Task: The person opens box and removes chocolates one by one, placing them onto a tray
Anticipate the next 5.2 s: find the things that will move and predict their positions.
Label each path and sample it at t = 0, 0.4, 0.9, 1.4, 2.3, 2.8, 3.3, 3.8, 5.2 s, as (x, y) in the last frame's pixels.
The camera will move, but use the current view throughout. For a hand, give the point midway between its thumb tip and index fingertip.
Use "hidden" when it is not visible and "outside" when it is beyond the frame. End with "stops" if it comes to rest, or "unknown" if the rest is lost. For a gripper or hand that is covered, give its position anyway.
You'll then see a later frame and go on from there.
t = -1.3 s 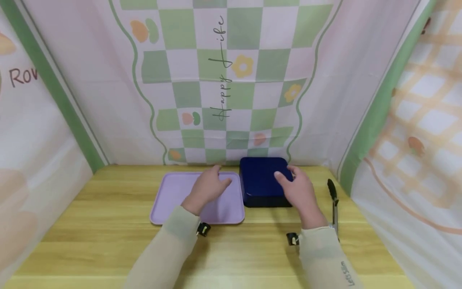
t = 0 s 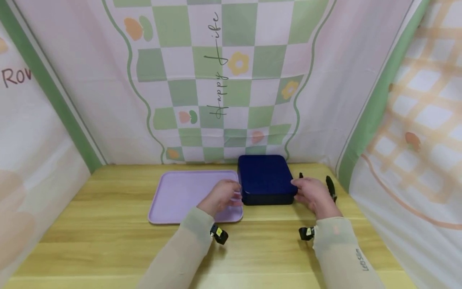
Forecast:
navy blue box lid: (266, 174) (266, 174) (266, 174) (266, 174) (266, 175) (267, 176) (267, 179) (269, 182) (270, 189)
right hand: (304, 181) (304, 182) (302, 182) (301, 183) (302, 186) (303, 187) (304, 189) stops

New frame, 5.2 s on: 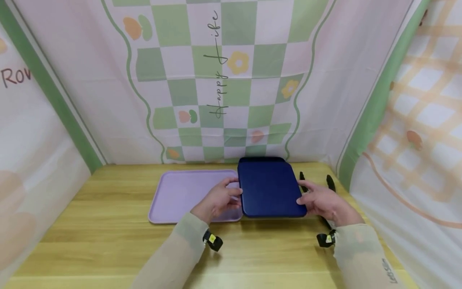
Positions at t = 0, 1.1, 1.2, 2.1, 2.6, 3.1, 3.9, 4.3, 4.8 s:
navy blue box lid: (271, 189) (283, 216) (285, 222) (282, 238) (281, 237) (280, 234) (278, 227) stops
left hand: (251, 185) (261, 211) (263, 217) (260, 235) (257, 234) (255, 227) (256, 220) stops
right hand: (307, 190) (318, 208) (320, 215) (318, 232) (315, 229) (313, 224) stops

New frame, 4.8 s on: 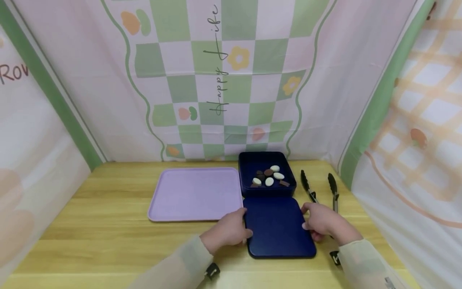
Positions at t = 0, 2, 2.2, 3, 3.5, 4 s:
black-tipped metal tongs: (323, 199) (323, 199) (323, 199) (332, 190) (337, 184) (351, 186)
left hand: (257, 219) (182, 219) stops
right hand: (312, 220) (342, 217) (345, 227) unknown

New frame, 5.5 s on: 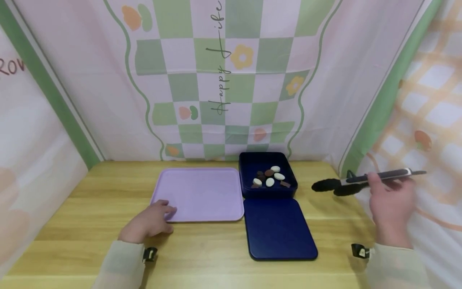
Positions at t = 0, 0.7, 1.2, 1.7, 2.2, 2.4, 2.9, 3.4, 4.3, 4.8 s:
black-tipped metal tongs: (365, 181) (356, 163) (317, 163) (303, 170) (300, 172) (298, 172) (298, 174) (307, 171) (296, 152) (253, 151)
white oval chocolate: (270, 182) (270, 182) (270, 182) (270, 182) (270, 182) (270, 182) (267, 183) (271, 178) (250, 150) (211, 152)
right hand: (388, 172) (386, 156) (342, 154) (325, 161) (318, 164) (314, 168) (314, 168) (323, 165) (320, 146) (275, 145)

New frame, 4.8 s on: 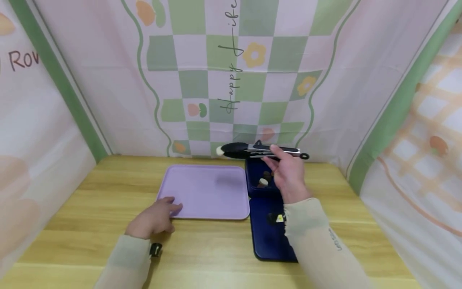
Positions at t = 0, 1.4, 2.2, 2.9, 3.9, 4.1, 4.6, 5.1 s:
black-tipped metal tongs: (261, 151) (201, 164) (203, 164) (222, 151) (291, 146) (295, 152) (298, 162) (293, 164)
white oval chocolate: (219, 151) (175, 170) stops
right hand: (284, 145) (218, 158) (218, 157) (240, 144) (311, 137) (315, 143) (315, 152) (307, 155)

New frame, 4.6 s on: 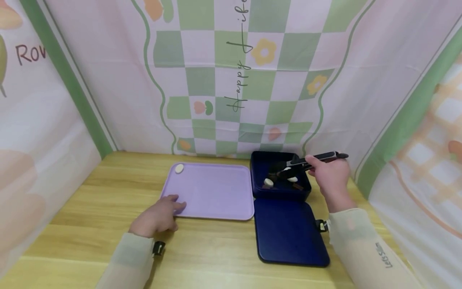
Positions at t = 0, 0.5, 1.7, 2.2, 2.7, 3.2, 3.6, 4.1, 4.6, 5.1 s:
black-tipped metal tongs: (306, 163) (300, 165) (302, 167) (313, 166) (300, 161) (264, 153) (240, 154) (225, 159) stops
dark chocolate piece: (273, 177) (273, 177) (276, 178) (272, 174) (258, 164) (226, 160) (208, 164) (201, 168) (198, 168) (197, 168)
right hand: (324, 153) (315, 156) (319, 157) (335, 155) (324, 153) (285, 144) (259, 146) (242, 150) (240, 150) (238, 152)

